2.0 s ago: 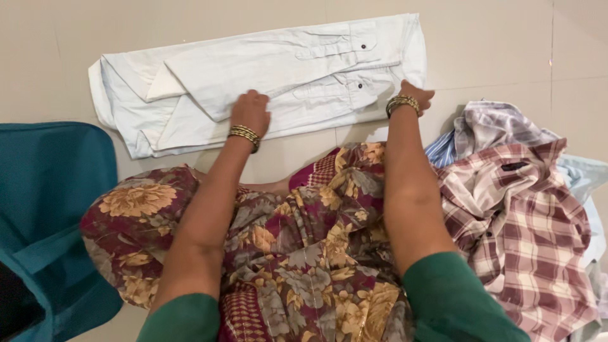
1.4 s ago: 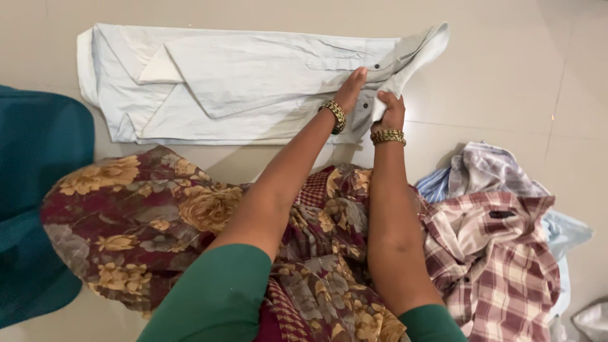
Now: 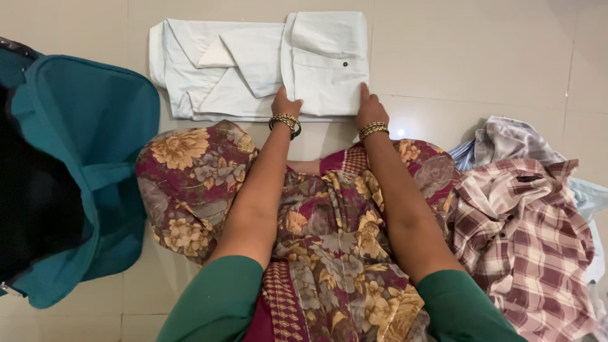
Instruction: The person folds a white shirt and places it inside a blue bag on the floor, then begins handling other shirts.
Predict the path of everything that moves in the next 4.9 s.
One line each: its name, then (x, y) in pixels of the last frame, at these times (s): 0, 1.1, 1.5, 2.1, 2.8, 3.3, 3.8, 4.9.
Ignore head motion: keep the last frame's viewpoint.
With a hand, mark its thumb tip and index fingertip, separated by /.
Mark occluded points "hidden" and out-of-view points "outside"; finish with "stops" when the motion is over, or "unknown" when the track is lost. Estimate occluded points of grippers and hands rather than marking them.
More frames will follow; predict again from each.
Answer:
white button-up shirt: (266, 68) (263, 69) (276, 67) (291, 66) (294, 63) (276, 66) (273, 67) (262, 72)
left hand: (302, 100)/(291, 89) (342, 109)/(344, 106) (330, 56)/(302, 25) (365, 44)/(350, 54) (366, 45)/(357, 44) (313, 57)/(300, 47) (343, 100)/(335, 92) (303, 90)/(293, 104)
right hand: (359, 114)/(365, 82) (338, 85)/(339, 78) (384, 75)/(377, 62) (431, 64)/(426, 51) (435, 63)/(432, 47) (393, 69)/(390, 54) (390, 65)/(387, 51) (367, 100)/(377, 82)

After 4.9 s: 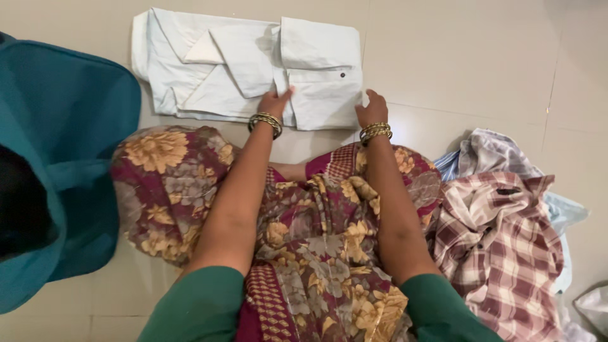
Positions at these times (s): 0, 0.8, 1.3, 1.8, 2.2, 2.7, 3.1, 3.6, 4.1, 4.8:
white button-up shirt: (253, 70) (240, 63) (245, 72) (244, 72) (248, 75) (249, 73) (249, 73) (249, 73) (248, 78) (249, 81)
left hand: (294, 91)/(283, 105) (292, 106)/(279, 101) (290, 106)/(282, 101) (275, 110)/(264, 103) (274, 104)/(261, 84) (300, 128)/(305, 104) (292, 110)/(293, 88) (284, 101)/(284, 85) (281, 84)/(270, 66) (284, 80)/(275, 70)
right hand: (356, 105)/(368, 88) (343, 97)/(356, 89) (349, 129)/(365, 108) (348, 118)/(350, 113) (345, 123)/(343, 111) (323, 124)/(322, 107) (286, 109)/(297, 90) (330, 106)/(353, 95) (312, 100)/(314, 86) (295, 94)/(294, 74)

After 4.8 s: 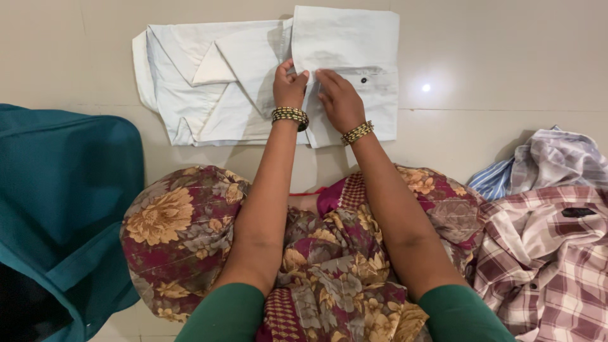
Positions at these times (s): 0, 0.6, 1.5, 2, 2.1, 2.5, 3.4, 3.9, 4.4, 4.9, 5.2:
white button-up shirt: (268, 81) (265, 84) (263, 77) (263, 77) (263, 77) (263, 77) (263, 77) (263, 77) (263, 77) (279, 71) (355, 71)
left hand: (307, 71)/(295, 59) (294, 91)/(282, 68) (331, 73)/(329, 59) (339, 80)/(326, 51) (320, 71)/(307, 48) (331, 71)/(318, 43) (290, 38)/(271, 7) (309, 107)/(288, 75) (292, 118)/(276, 88) (287, 120)/(280, 92) (324, 115)/(323, 99)
right hand: (321, 95)/(317, 73) (320, 100)/(310, 85) (353, 86)/(344, 87) (361, 84)/(351, 68) (366, 81)/(359, 61) (381, 68)/(383, 49) (390, 38)/(412, 16) (358, 95)/(368, 73) (380, 106)/(402, 84) (390, 77)/(396, 74) (468, 66)/(472, 59)

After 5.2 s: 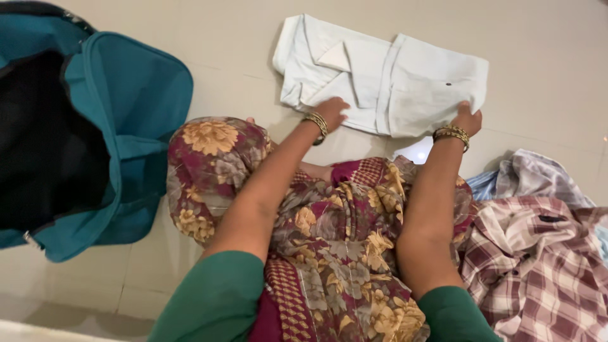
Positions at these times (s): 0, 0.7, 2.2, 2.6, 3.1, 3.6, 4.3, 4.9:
white button-up shirt: (380, 81) (356, 77) (352, 82) (349, 93) stops
left hand: (345, 117)/(346, 105) (303, 84)/(303, 87) (327, 96)/(327, 99) (296, 70)/(292, 74) (315, 57)/(306, 50) (318, 49)/(311, 57) (322, 48)/(318, 45) (322, 53)/(315, 37)
right hand: (464, 102)/(468, 99) (314, 100)/(313, 90) (365, 134)/(372, 131) (417, 97)/(416, 97) (407, 95)/(406, 92) (401, 93)/(399, 96) (399, 94)/(403, 94) (396, 93)/(412, 76)

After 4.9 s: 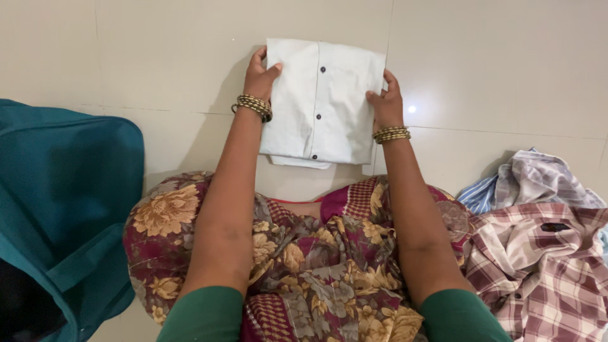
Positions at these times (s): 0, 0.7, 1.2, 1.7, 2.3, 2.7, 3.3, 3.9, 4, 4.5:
white button-up shirt: (321, 103) (324, 93) (317, 91) (316, 88) (319, 100) (321, 105) (322, 104) (316, 110) stops
left hand: (280, 65)/(269, 47) (264, 84)/(260, 88) (272, 126)/(263, 130) (266, 136)/(261, 130) (263, 105)/(254, 101) (266, 75)/(257, 75) (264, 58)/(263, 65) (307, 49)/(301, 27) (324, 58)/(324, 33) (310, 73)/(308, 49)
right hand: (368, 94)/(383, 72) (378, 94)/(395, 79) (360, 134)/(372, 120) (369, 132)/(375, 118) (344, 140)/(342, 130) (335, 147)/(336, 136) (333, 149)/(334, 139) (373, 68)/(365, 62) (364, 45)/(356, 33) (308, 71)/(317, 42)

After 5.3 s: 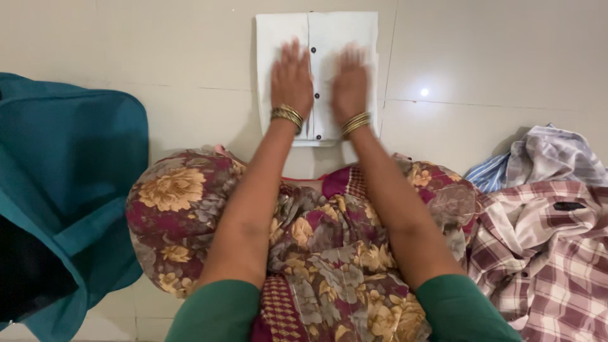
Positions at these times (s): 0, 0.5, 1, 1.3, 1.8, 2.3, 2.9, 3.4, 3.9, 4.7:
left hand: (311, 74)/(305, 48) (284, 97)/(265, 71) (296, 128)/(299, 122) (297, 116)/(300, 113) (297, 114)/(299, 110) (293, 112)/(295, 109) (295, 116)/(298, 114) (291, 134)/(290, 128) (306, 135)/(299, 128) (319, 113)/(304, 87)
right hand: (333, 76)/(342, 49) (361, 94)/(377, 73) (343, 124)/(343, 110) (327, 124)/(322, 121) (320, 122)/(318, 120) (320, 123)/(321, 117) (314, 119)/(311, 116) (333, 125)/(335, 109) (323, 132)/(322, 128) (327, 113)/(337, 91)

